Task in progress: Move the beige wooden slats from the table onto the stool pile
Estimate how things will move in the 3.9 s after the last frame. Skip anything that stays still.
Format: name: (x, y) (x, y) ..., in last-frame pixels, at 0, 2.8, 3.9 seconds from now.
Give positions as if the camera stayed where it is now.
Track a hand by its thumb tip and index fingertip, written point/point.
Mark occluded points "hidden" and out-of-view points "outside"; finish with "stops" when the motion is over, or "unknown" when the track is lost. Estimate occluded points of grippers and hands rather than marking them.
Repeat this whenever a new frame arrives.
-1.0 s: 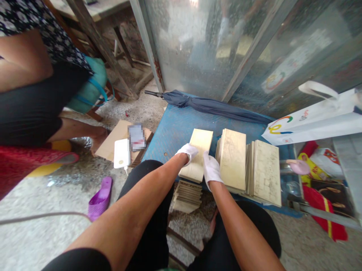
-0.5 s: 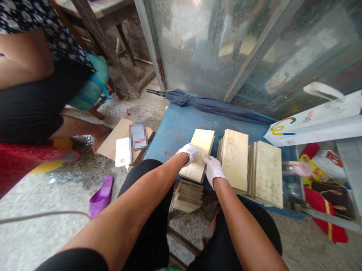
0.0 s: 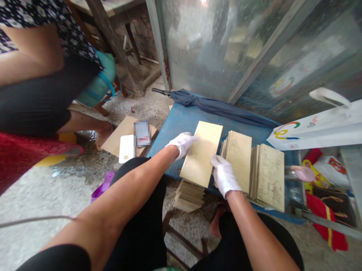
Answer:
beige wooden slat: (202, 154) (188, 215) hidden
beige wooden slat: hidden (190, 172) (190, 160)
left hand: (199, 137)/(193, 134) (199, 168)/(207, 158) (187, 154)/(191, 148)
right hand: (211, 155)/(207, 155) (192, 218)/(193, 215) (190, 160)/(215, 155)

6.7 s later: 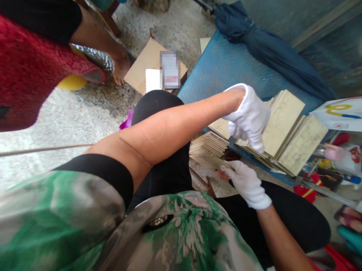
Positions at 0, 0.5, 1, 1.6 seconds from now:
beige wooden slat: (210, 162) (202, 163) (203, 162) hidden
beige wooden slat: (222, 126) (222, 126) (222, 126) (234, 108)
right hand: (224, 167)/(223, 164) (210, 167)/(207, 163) (207, 166)/(205, 162) unknown

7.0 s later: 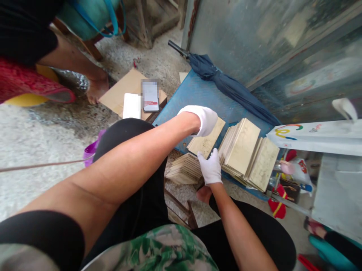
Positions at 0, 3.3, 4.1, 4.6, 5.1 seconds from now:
beige wooden slat: (207, 139) (215, 188) (183, 187) (180, 184) (180, 183)
left hand: (207, 134)/(208, 129) (204, 173)/(211, 175) (206, 159)/(210, 156) (212, 154)/(217, 149) (209, 147)/(210, 139)
right hand: (200, 150)/(216, 147) (247, 195)/(246, 202) (185, 190)/(184, 185) stops

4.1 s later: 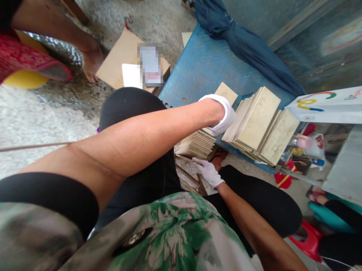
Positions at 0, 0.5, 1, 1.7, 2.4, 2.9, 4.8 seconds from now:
beige wooden slat: (225, 96) (225, 96) (225, 96) (225, 96) (225, 96) (218, 97) (251, 122)
left hand: (216, 132)/(220, 130) (222, 128)/(228, 123) (219, 120)/(220, 112) unknown
right hand: (193, 164)/(193, 160) (192, 162)/(191, 158) (195, 163)/(192, 158) (198, 166)/(194, 160) (202, 153)/(202, 148) (197, 113)/(223, 118) (297, 126)/(291, 123)

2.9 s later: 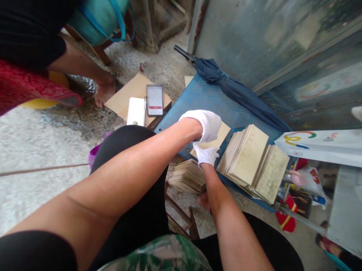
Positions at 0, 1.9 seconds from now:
beige wooden slat: (212, 141) (240, 169)
right hand: (194, 143)/(219, 149) (285, 171)/(281, 165)

